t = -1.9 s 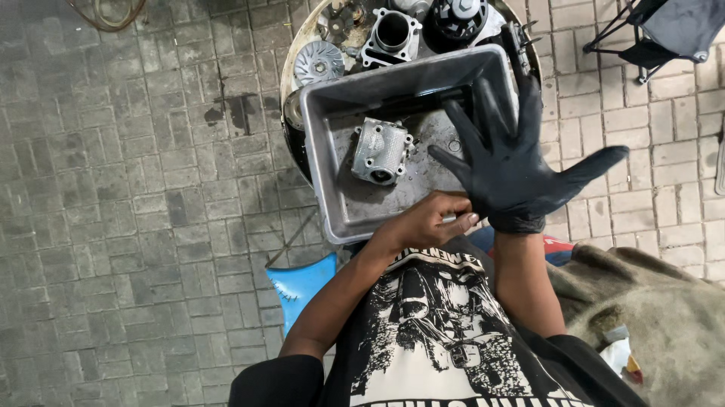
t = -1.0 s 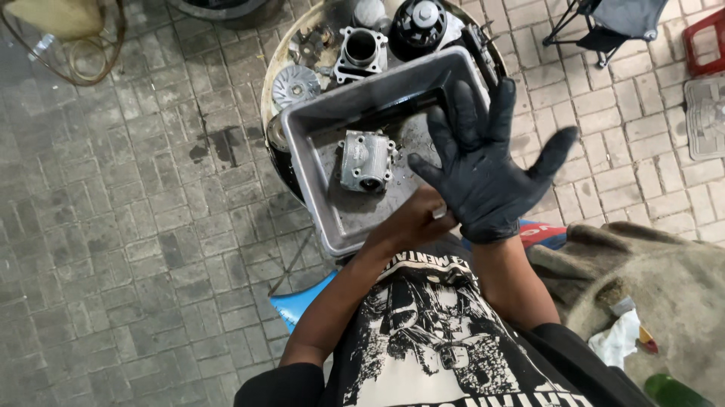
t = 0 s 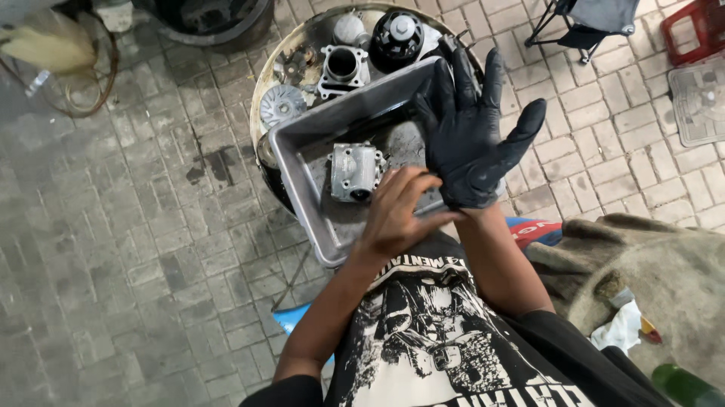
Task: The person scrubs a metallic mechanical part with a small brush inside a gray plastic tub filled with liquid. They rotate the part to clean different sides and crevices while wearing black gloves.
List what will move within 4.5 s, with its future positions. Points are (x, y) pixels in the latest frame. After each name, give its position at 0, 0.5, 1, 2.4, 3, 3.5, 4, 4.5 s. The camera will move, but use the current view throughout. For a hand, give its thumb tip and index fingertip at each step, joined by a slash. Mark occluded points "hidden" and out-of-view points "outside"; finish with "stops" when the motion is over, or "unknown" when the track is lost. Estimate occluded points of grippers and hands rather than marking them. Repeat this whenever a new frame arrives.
small gray scrubbing brush: hidden hidden hidden (417, 177) (420, 172) (398, 178) (387, 176) (386, 158)
left hand: (459, 218)/(437, 181) (444, 217)/(443, 206) (415, 195)/(422, 194) (417, 179)/(413, 173) (424, 181)/(415, 172) (393, 179)/(399, 182) (383, 175)/(387, 170) (362, 137)/(351, 133)
right hand: (539, 105)/(494, 52) (487, 87)/(437, 62) (434, 120)/(446, 115) (418, 176)/(416, 174) (421, 181)/(419, 163) (402, 186)/(402, 182) (394, 182)/(393, 174) (390, 151)/(391, 153)

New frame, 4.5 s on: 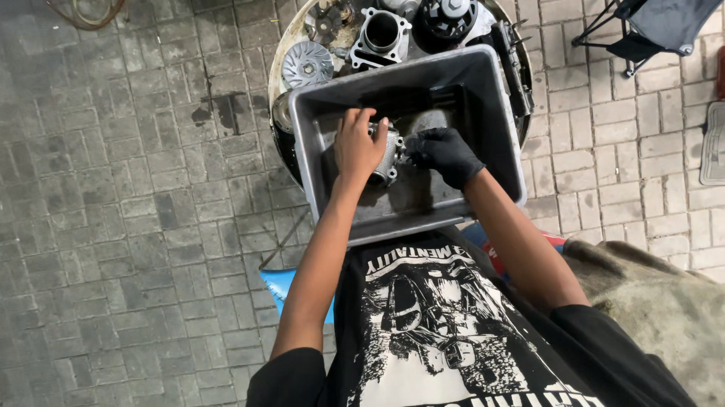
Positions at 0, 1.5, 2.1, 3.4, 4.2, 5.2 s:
left hand: (385, 122)/(374, 115) (380, 128)/(376, 129) stops

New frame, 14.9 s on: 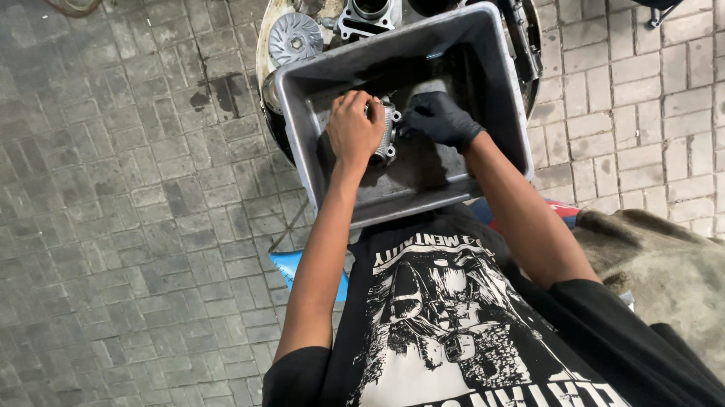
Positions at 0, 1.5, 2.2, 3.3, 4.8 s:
right hand: (405, 113)/(408, 120) (406, 119)/(413, 120) (418, 146)/(408, 124) (430, 144)/(416, 113) (411, 115)/(407, 123)

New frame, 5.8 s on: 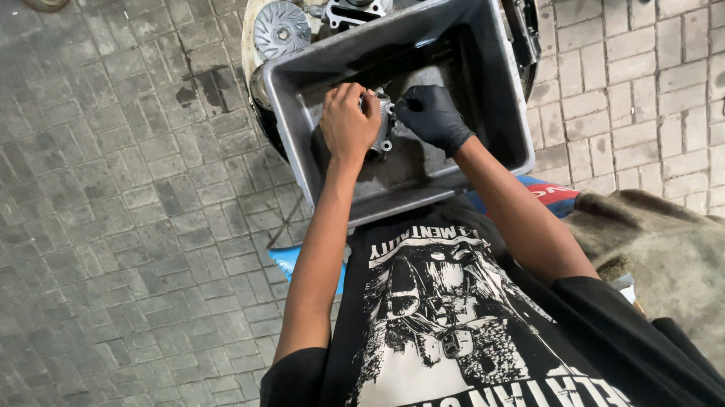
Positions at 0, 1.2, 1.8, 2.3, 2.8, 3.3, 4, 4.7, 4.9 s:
small gray scrubbing brush: (394, 114) (394, 111) (394, 112) (390, 117) (390, 123) (388, 132) (386, 127) stops
left hand: (369, 96)/(365, 98) (368, 94)/(364, 99) (368, 95)/(364, 99) (368, 95)/(364, 100) (371, 98)/(367, 100) (371, 94)/(355, 84) stops
right hand: (402, 103)/(404, 111) (401, 99)/(402, 106) (399, 98)/(400, 106) (395, 109)/(398, 113) (397, 118)/(401, 125) (391, 127)/(403, 141) (391, 122)/(397, 134) (394, 123)/(410, 133) (391, 122)/(403, 129)

